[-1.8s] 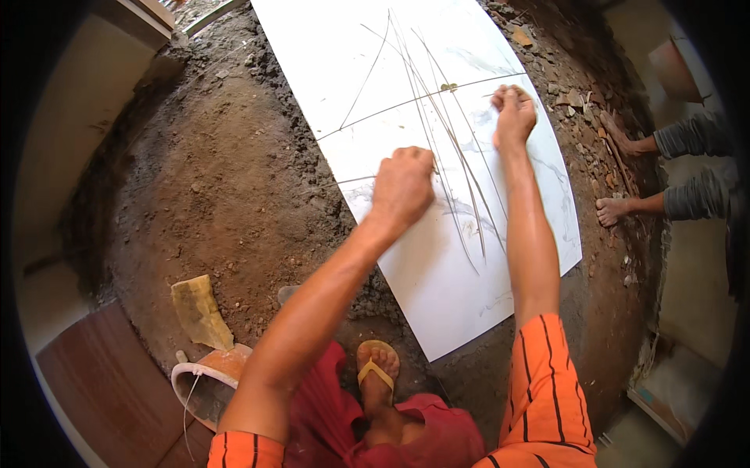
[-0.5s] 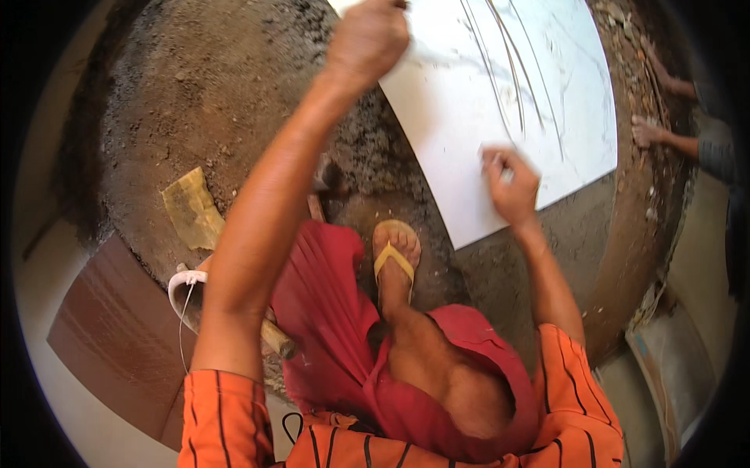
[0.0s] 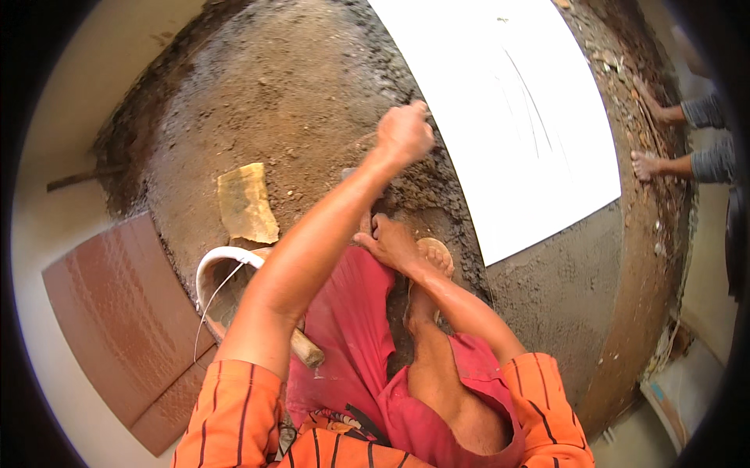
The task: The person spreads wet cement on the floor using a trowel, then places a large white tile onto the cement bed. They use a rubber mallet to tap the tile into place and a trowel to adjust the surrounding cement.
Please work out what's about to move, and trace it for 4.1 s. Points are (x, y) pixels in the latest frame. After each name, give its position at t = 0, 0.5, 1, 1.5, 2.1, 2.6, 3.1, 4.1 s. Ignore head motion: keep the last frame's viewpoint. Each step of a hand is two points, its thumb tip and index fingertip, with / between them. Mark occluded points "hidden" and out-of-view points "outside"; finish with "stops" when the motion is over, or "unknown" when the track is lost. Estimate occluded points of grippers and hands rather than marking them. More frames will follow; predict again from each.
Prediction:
rubber mallet with wooden handle: (364, 216) (365, 141) (405, 119) (373, 140) (395, 188) (387, 193) (400, 220) (469, 219)
thin stick: (369, 137) (408, 95) (407, 91) (405, 91) hidden hidden (405, 77) (392, 59)
left hand: (423, 129)/(419, 119) (457, 124)/(459, 103) (459, 119)/(460, 100) (452, 127)/(462, 96) (386, 37)/(378, 44) (370, 42)/(369, 46) (463, 124)/(464, 84) (452, 97)/(433, 50)
right hand: (363, 234)/(371, 227) (376, 177)/(378, 172) (401, 156)/(402, 144) (389, 169)/(385, 144) (404, 226)/(407, 209) (398, 230)/(400, 212) (409, 254)/(409, 237) (464, 257)/(461, 241)

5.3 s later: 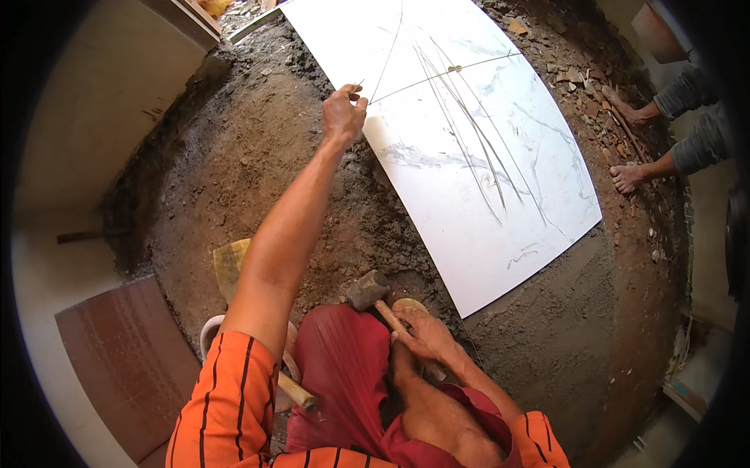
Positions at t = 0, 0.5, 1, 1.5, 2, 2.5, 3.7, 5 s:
rubber mallet with wooden handle: (379, 303) (380, 303) (382, 306) (382, 306) (382, 306) (382, 306) (382, 306) (368, 352)
thin stick: (355, 87) (353, 127) (352, 177) (352, 234) (395, 159) (351, 223) (392, 184) hidden
thin stick: (388, 56) (338, 70) (312, 111) (292, 147) (292, 147) (292, 147) (292, 147) hidden
left hand: (365, 100)/(358, 86) (335, 57)/(332, 59) (315, 157)/(316, 149) (396, 244)/(394, 240) (388, 170)/(393, 169) (394, 219)/(398, 219) (387, 184)/(389, 179) unknown
right hand: (397, 333)/(399, 311) (399, 329)/(399, 308) (414, 284)/(413, 270) (421, 242)/(422, 238) (413, 147)/(412, 150) (375, 85)/(374, 89) (401, 159)/(391, 155) (408, 405)/(422, 381)

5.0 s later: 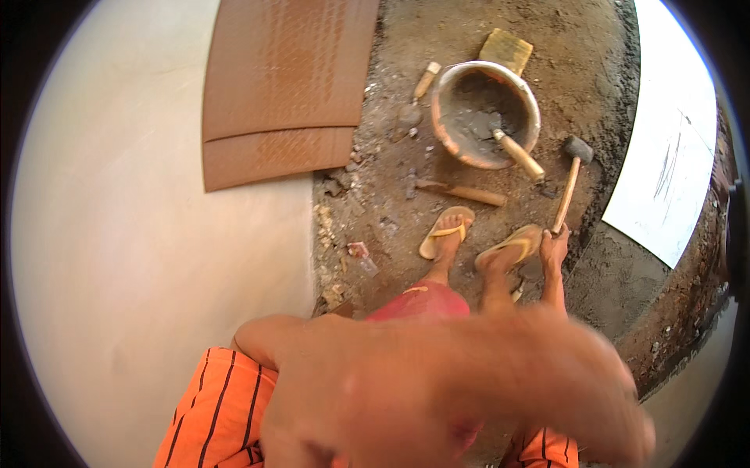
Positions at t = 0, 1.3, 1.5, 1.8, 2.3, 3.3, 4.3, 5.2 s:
rubber mallet with wooden handle: (574, 170) (559, 163) stops
large tile with brown ribbed back: (289, 56) (289, 56) (265, 69) (266, 64) (262, 69) (265, 71) (291, 85) (288, 88)
large cement trowel with wooden handle: (502, 138) (502, 138) (502, 138) (502, 138) (502, 138) (502, 138) (496, 139) (489, 155)
left hand: outside/(593, 401) (237, 139)/(238, 126) (240, 160)/(243, 155) (246, 155)/(248, 141) (241, 158)/(237, 138) (228, 21)/(233, 26) (223, 66)/(235, 67) (237, 66)/(244, 70)
right hand: (546, 229)/(561, 222) (339, 158)/(344, 155) (355, 118)/(360, 115) (362, 96)/(369, 95) (362, 88)/(367, 101) (274, 178)/(272, 184) (508, 141)/(513, 145) (487, 167)/(496, 174)

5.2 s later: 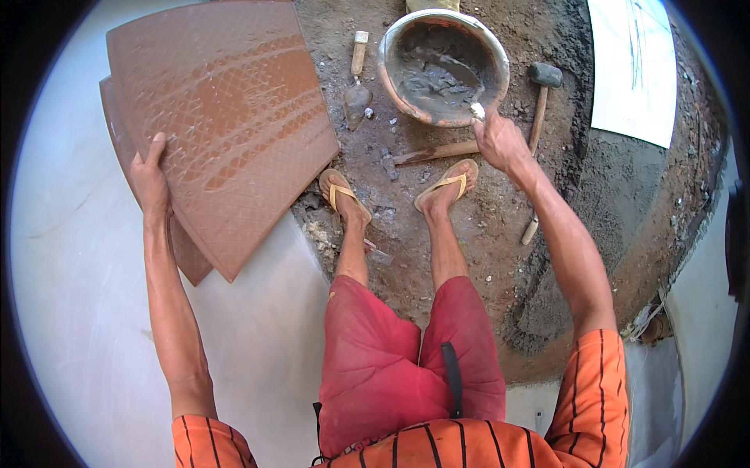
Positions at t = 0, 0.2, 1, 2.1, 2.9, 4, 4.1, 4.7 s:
large tile with brown ribbed back: (223, 123) (220, 127) (232, 149) (229, 143) (189, 148) (199, 140) stops
large cement trowel with wooden handle: (473, 108) (464, 112) (461, 88) (444, 126) (254, 102) (312, 60) (302, 63) (300, 84)
left hand: (154, 135)/(165, 132) (169, 128)/(173, 128) (182, 173)/(189, 169) (171, 175)/(182, 173) (178, 174)/(190, 169) (175, 173)/(187, 166) (175, 176)/(187, 168) (172, 180)/(187, 167)
right hand: (476, 122)/(487, 124) (466, 125)/(476, 129) (484, 97)/(486, 94) (450, 143)/(449, 129) (284, 120)/(281, 97) (323, 82)/(328, 66) (313, 86)/(317, 68) (324, 102)/(324, 82)

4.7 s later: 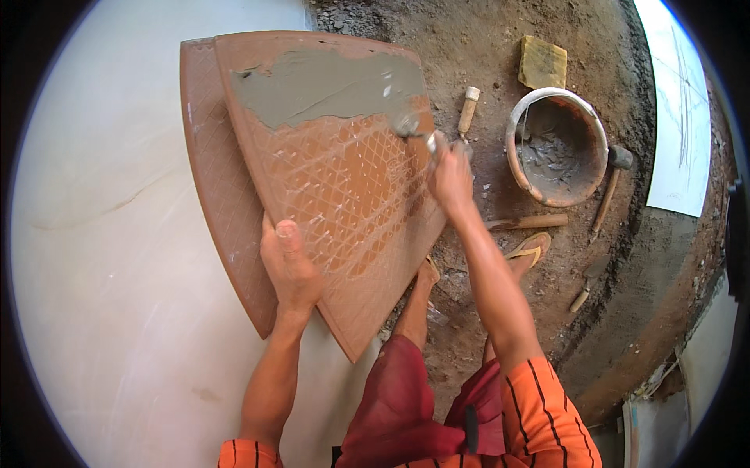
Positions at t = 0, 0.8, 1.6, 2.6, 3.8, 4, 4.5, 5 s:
large tile with brown ribbed back: (334, 175) (351, 179) (355, 181) (345, 187) (348, 191) (348, 191) (337, 188) (339, 195)
large cement trowel with wooden handle: (420, 133) (566, 176) (559, 191) (429, 157) (444, 181) (436, 138) (417, 214) (389, 253)
left hand: (291, 218)/(292, 200) (271, 211)/(282, 201) (268, 209)/(279, 203) (269, 214)/(292, 211) (244, 234)/(287, 193) (243, 228)/(282, 195) (245, 235)/(283, 202) (240, 237)/(279, 201)
right hand: (442, 159)/(443, 138) (583, 189)/(590, 194) (568, 211)/(563, 199) (444, 191)/(447, 170) (458, 209)/(461, 185) (452, 164)/(455, 145) (445, 237)/(436, 209) (425, 278)/(423, 248)

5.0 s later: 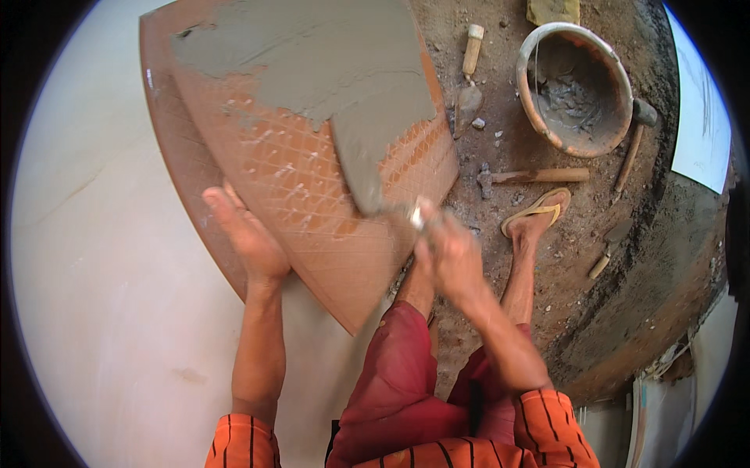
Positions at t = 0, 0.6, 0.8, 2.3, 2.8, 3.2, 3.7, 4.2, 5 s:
large tile with brown ribbed back: (316, 138) (337, 134) (340, 132) (340, 130) (346, 133) (340, 135) (330, 158) (334, 161) (349, 157)
large cement trowel with wooden handle: (387, 205) (411, 274) (394, 173) (579, 128) (525, 197) (435, 225) (457, 207) (404, 355) (398, 363)
left hand: (200, 196)/(250, 152) (197, 210)/(276, 134) (203, 202)/(278, 131) (200, 192)/(248, 156) (195, 192)/(248, 149) (197, 190)/(247, 145) (194, 191)/(242, 146) (233, 170)/(265, 139) (237, 163)/(275, 133)
right hand: (430, 234)/(426, 199) (456, 291)/(448, 257) (448, 210)/(441, 169) (596, 140)/(595, 150) (540, 210)/(537, 199) (458, 252)/(462, 231) (473, 233)/(478, 214) (437, 363)/(438, 336) (431, 383)/(430, 355)

